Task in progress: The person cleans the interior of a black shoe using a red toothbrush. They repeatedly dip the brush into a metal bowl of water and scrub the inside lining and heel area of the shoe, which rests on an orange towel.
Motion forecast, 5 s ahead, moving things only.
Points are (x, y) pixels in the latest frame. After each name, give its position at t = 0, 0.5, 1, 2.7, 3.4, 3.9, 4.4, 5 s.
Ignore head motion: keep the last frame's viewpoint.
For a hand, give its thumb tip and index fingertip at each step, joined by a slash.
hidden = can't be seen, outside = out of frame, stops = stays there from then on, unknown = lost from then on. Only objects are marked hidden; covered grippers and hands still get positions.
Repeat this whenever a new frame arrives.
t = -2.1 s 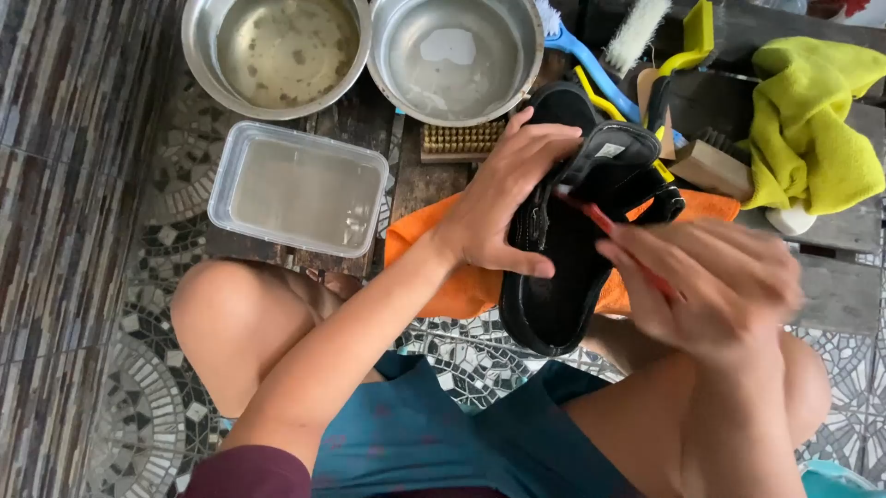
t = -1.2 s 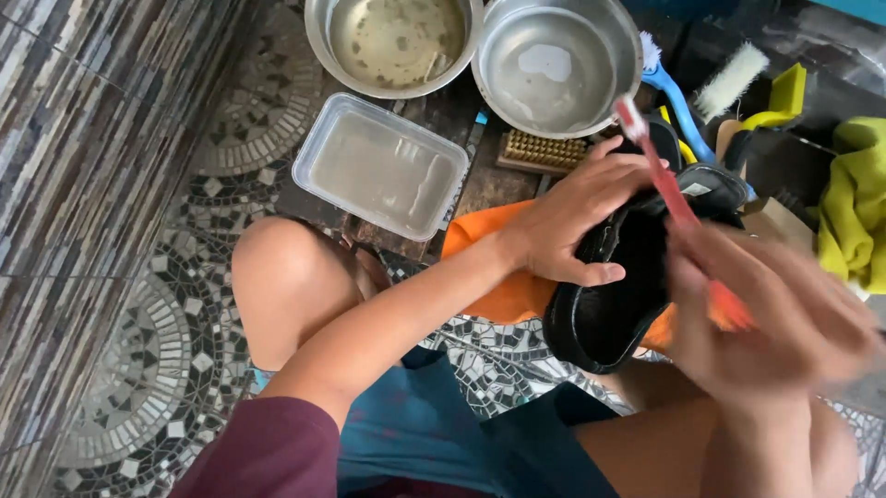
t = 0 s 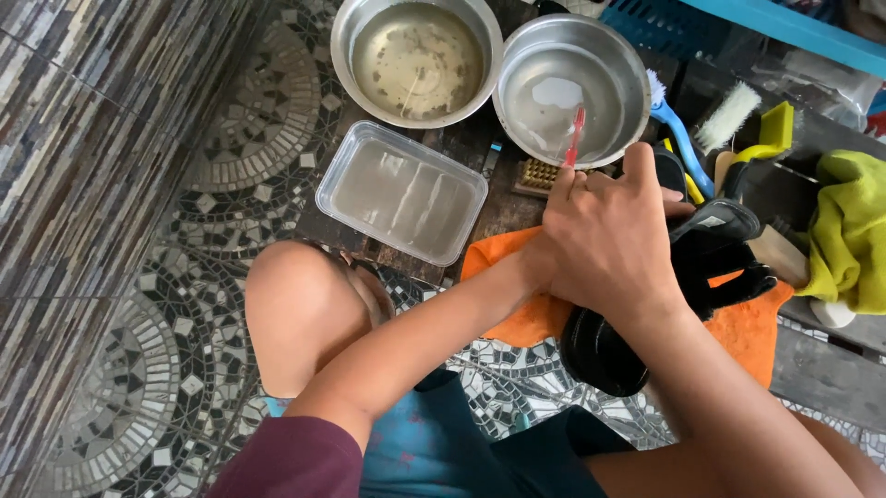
red toothbrush: (573, 144) (574, 146) (586, 177) (817, 320) (824, 326) (739, 337) (848, 279) (793, 293)
black shoe: (688, 266) (694, 263) (618, 330) (673, 289) (686, 294) (684, 296) (685, 293) (677, 289)
left hand: (651, 197)/(638, 209) (645, 269)/(624, 256) (637, 309)/(676, 222) (645, 310)/(701, 224) (653, 308)/(696, 230) (654, 307)/(696, 229) (713, 249)/(720, 222) (714, 222)/(688, 238)
right hand: (637, 214)/(679, 200) (595, 184)/(593, 200) (639, 211)/(619, 235) (857, 309)/(828, 312) (868, 342)/(822, 335) (757, 338)/(754, 350) (874, 285)/(881, 284) (822, 315)/(853, 298)

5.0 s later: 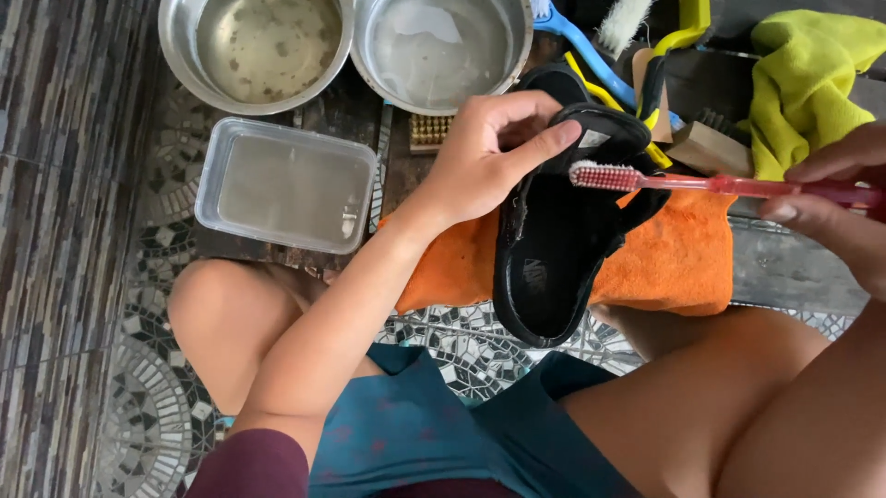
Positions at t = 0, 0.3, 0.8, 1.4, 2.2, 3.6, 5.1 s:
red toothbrush: (727, 185) (750, 194) (713, 176) (688, 181) (729, 160) (683, 149) (687, 155)
left hand: (578, 130)/(569, 154) (591, 149)/(597, 153) (584, 132)/(554, 172) (580, 131)/(583, 101) (576, 139)/(584, 106) (575, 134)/(539, 174) (577, 132)/(532, 173)
right hand: (757, 203)/(791, 176) (813, 220)/(857, 238) (833, 163)/(779, 165) (677, 167)/(675, 170) (774, 138)/(761, 148) (723, 107)/(712, 130) (709, 134)/(707, 140)

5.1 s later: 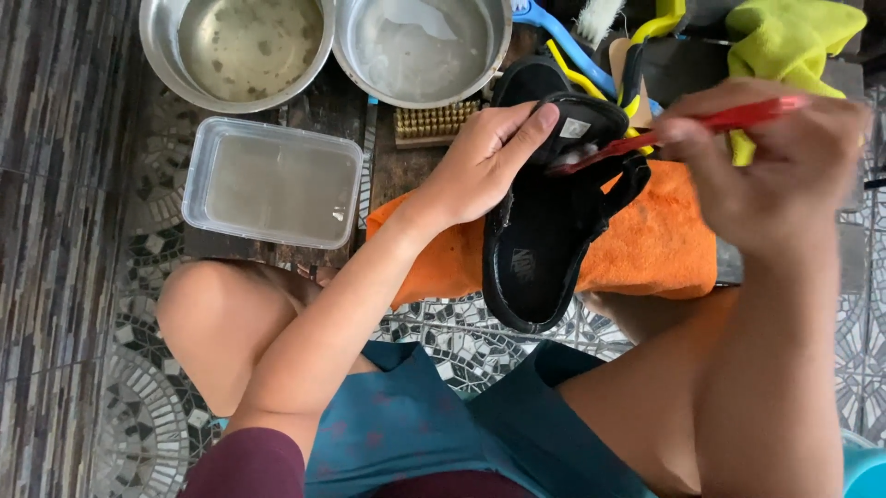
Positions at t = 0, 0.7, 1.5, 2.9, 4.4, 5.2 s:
red toothbrush: (662, 136) (685, 130) (702, 136) (696, 146) (660, 145) (621, 156)
left hand: (552, 114)/(513, 158) (554, 116)/(513, 157) (555, 117)/(517, 160) (563, 127)/(577, 118) (573, 127)/(516, 166) (568, 125)/(514, 166)
right hand: (681, 113)/(681, 120) (694, 113)/(696, 118) (685, 135)/(691, 129) (672, 145)/(680, 134) (644, 151)/(652, 141) (585, 164)/(603, 156)

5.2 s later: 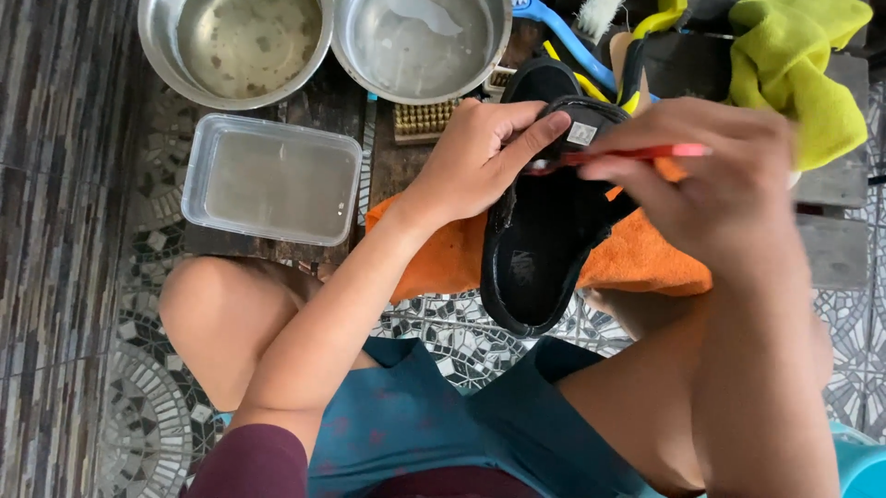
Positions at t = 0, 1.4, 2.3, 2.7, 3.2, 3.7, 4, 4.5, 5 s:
red toothbrush: (616, 156) (607, 182) (547, 229) (535, 241) (574, 208) (602, 165) (602, 155) (617, 124) (597, 122)
left hand: (563, 125)/(510, 166) (562, 122)/(506, 161) (555, 122)/(505, 165) (553, 122)/(514, 168) (560, 128)/(503, 162) (542, 139)/(523, 173) stops
right hand: (579, 165)/(598, 157) (552, 191)/(579, 175) (528, 255)/(546, 247) (515, 259)/(533, 260) (552, 226)/(567, 220) (576, 177)/(596, 167) (570, 160)/(591, 160) (601, 109)/(599, 117) (622, 78)/(594, 122)

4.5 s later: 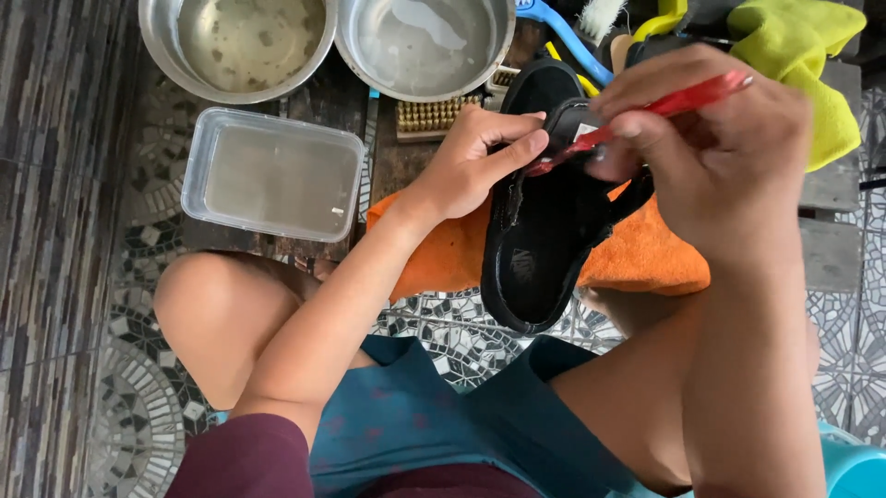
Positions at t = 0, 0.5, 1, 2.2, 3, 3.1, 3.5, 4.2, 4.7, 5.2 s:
red toothbrush: (623, 125) (603, 122) (663, 123) (726, 120) (684, 107) (722, 96) (720, 126) (734, 89) (664, 124) (729, 105)
left hand: (548, 136)/(510, 172) (546, 137)/(500, 169) (545, 141)/(498, 176) (553, 139)/(538, 173) (553, 143)/(520, 179) (551, 143)/(515, 180) (552, 143)/(541, 174) (552, 142)/(532, 174) (558, 135)/(581, 135) (558, 129)/(577, 141)
right hand: (608, 110)/(605, 117) (630, 79)/(600, 122) (693, 74)/(645, 106) (798, 57)/(733, 102) (790, 17)/(714, 77) (783, 25)/(713, 80) (755, 76)/(711, 114) (801, 83)/(807, 56) (716, 58)/(670, 103) (822, 61)/(769, 79)

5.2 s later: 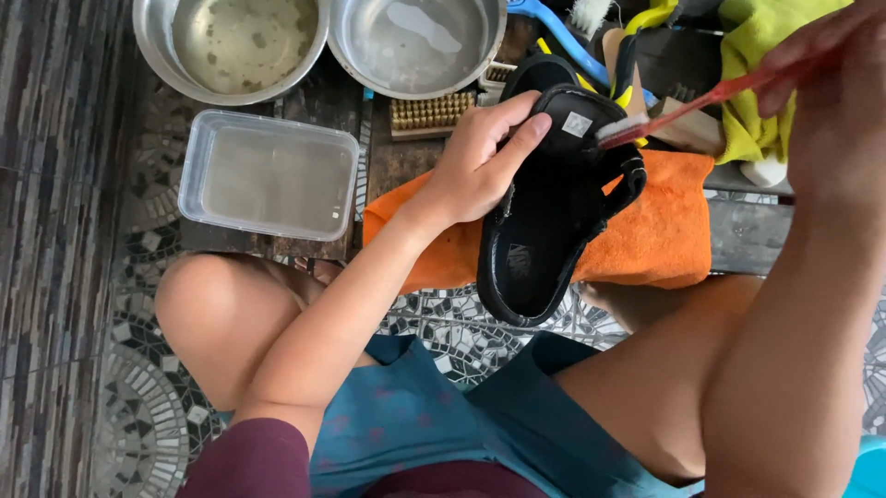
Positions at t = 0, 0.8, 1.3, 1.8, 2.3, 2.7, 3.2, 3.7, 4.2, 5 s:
red toothbrush: (720, 93) (688, 98) (737, 74) (834, 13) (646, 12) (544, 22) (512, 26) (517, 32) (560, 38) (590, 32)
left hand: (549, 119)/(568, 131) (533, 117)/(555, 89) (543, 111)/(570, 88) (531, 118)/(560, 115) (534, 136)/(553, 131) (530, 136)/(542, 138) stops
right hand: (810, 46)/(759, 66) (739, 21)/(680, 78) outside/(817, 16) outside outside/(690, 1) (567, 48)/(565, 23) (522, 40)/(517, 24) (530, 44)/(519, 38) (582, 54)/(583, 65) (619, 59)/(622, 35)

